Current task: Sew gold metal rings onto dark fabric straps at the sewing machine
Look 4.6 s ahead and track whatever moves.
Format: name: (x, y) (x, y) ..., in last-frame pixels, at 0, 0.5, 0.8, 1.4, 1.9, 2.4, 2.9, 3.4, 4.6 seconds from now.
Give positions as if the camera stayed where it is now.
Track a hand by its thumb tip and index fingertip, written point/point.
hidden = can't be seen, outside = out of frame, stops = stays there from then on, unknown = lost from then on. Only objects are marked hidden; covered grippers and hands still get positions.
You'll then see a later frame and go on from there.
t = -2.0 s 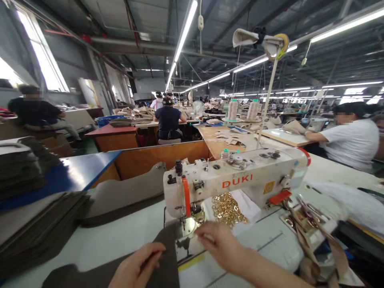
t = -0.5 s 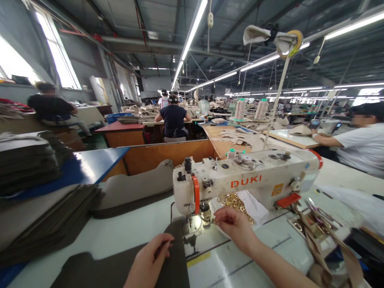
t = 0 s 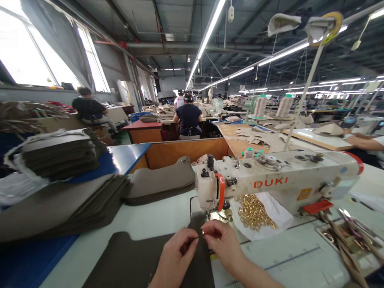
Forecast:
gold metal ring: (203, 233) (201, 236) (202, 237) (202, 243) (200, 240) (198, 251) (198, 246) (200, 243) (200, 239)
short dark fabric strap: (197, 237) (198, 239) (200, 239) (199, 241) (197, 242) (201, 248) (201, 243) (202, 241) (204, 239)
left hand: (195, 239)/(199, 244) (197, 240)/(199, 248) (196, 243)/(199, 250) (202, 246)/(196, 238) (202, 240)/(201, 241) (198, 254)/(195, 252) (200, 250)/(192, 250) (202, 246)/(194, 245) (197, 252)/(201, 238)
right hand: (207, 239)/(201, 234) (207, 239)/(201, 238) (207, 239)/(201, 239) (203, 245)/(200, 241) (201, 241)/(203, 239) (198, 264)/(200, 248) (206, 250)/(207, 252) (203, 247)/(205, 242) (202, 241)/(205, 245)

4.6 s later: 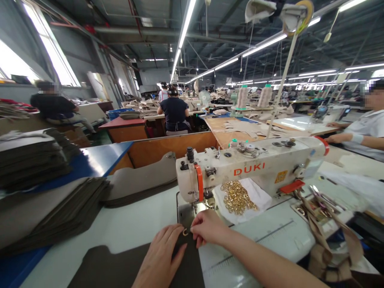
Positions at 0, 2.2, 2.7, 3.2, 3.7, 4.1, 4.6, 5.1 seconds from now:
dark fabric panel: (129, 267) (133, 272) (134, 272) (135, 272) (139, 269) (140, 265) stops
left hand: (183, 244)/(186, 231) (187, 232)/(192, 238) (187, 232)/(191, 238) (188, 232)/(191, 241) (188, 231)/(192, 239) (189, 232)/(193, 237) (191, 230)/(194, 236) (192, 231)/(196, 233)
right hand: (188, 233)/(191, 237) (194, 230)/(193, 235) (198, 234)/(198, 237) (203, 244)/(201, 243) (198, 262)/(199, 256) (195, 260)/(194, 258) (195, 261)/(194, 257) (196, 253)/(194, 248)

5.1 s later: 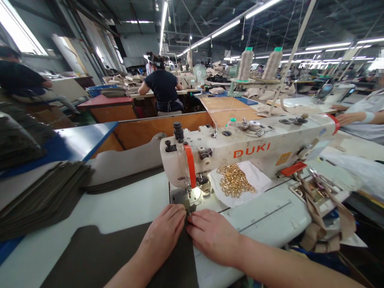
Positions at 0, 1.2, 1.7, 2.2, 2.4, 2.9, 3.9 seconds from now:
dark fabric panel: (126, 252) (135, 232) (136, 224) (131, 231) stops
short dark fabric strap: (188, 214) (190, 197) (189, 200) (188, 198) stops
left hand: (184, 217)/(189, 218) (185, 198)/(192, 199) (186, 197)/(190, 197) (182, 204)/(189, 197) (180, 209)/(190, 200) (181, 209)/(188, 199) (179, 203)/(188, 195)
right hand: (189, 237)/(187, 232) (195, 209)/(192, 209) (194, 207)/(194, 209) (193, 216)/(191, 213) (193, 218)/(191, 215) (192, 216)/(192, 214) (192, 210)/(191, 210)

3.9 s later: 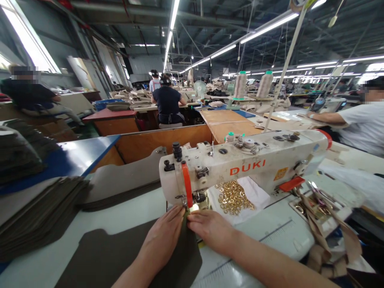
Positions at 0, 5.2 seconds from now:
dark fabric panel: (129, 252) (118, 178)
left hand: (177, 221)/(186, 212) (138, 244)/(149, 240)
right hand: (191, 229)/(190, 229) (185, 271)/(186, 266)

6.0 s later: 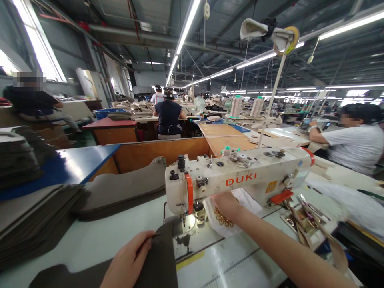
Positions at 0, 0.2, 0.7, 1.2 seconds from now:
gold metal ring: hidden (214, 198) (205, 237) (182, 269)
short dark fabric strap: (156, 234) (157, 235) (159, 251) (176, 266)
left hand: (149, 241)/(156, 238) (150, 242)/(157, 239) (157, 254)/(165, 254) (170, 271)/(175, 273)
right hand: (212, 202)/(214, 203) (217, 202)/(213, 204) (206, 239)/(208, 240) (179, 285)/(183, 269)

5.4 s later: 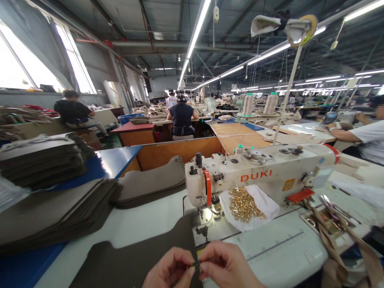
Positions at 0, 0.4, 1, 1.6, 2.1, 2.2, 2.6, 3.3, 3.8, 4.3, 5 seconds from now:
dark fabric panel: (135, 262) (135, 262) (135, 262) (151, 270) (152, 270) (152, 270) (153, 268) (153, 267) (155, 267) (156, 267) (152, 266)
gold metal ring: (197, 263) (199, 267) (195, 233) hidden hidden hidden hidden hidden hidden hidden hidden
short dark fabric strap: (197, 267) (201, 268) (199, 234) (200, 232) (202, 234) (201, 234) (202, 233) (203, 234) (202, 237) (203, 236) (202, 231)
right hand: (200, 271)/(200, 267) (209, 273)/(207, 276) (199, 236)/(200, 237) (201, 235)/(201, 241) (208, 238)/(208, 243) (207, 238)/(208, 242) (207, 238)/(207, 242) (220, 270)/(212, 261) (205, 263)/(203, 258) (205, 263)/(203, 258) (205, 261)/(201, 246)

